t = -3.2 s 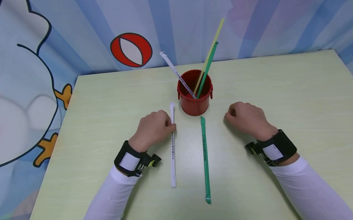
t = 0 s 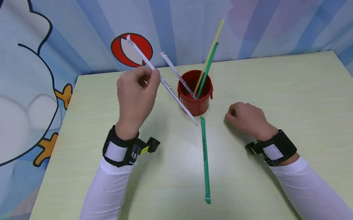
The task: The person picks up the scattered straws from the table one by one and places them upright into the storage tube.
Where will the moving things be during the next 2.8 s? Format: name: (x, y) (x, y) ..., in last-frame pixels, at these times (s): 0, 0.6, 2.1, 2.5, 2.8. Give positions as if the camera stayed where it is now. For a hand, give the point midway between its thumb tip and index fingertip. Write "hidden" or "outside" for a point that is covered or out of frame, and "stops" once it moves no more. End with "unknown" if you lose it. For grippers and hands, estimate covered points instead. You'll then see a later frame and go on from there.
white paper-wrapped straw: (163, 81) (154, 71) (157, 72) (169, 79) (174, 83)
left hand: (158, 76) (151, 69) (154, 71) (166, 78) (173, 84)

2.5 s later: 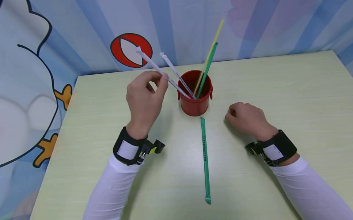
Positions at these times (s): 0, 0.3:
white paper-wrapped straw: (168, 79) (174, 84)
left hand: (165, 78) (172, 85)

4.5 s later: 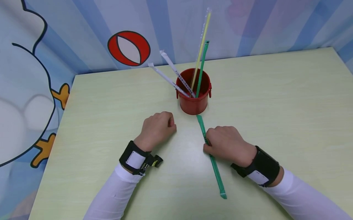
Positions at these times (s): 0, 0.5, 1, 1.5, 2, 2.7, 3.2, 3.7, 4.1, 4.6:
green wrapped straw: (212, 157) (216, 152) (223, 142) (223, 131) (226, 123) (226, 109) (226, 90) (227, 66) (228, 55) (229, 43)
right hand: (207, 145) (213, 140) (219, 132) (222, 124) (224, 117) (225, 107) (226, 93) (224, 73) (223, 62) (224, 53)

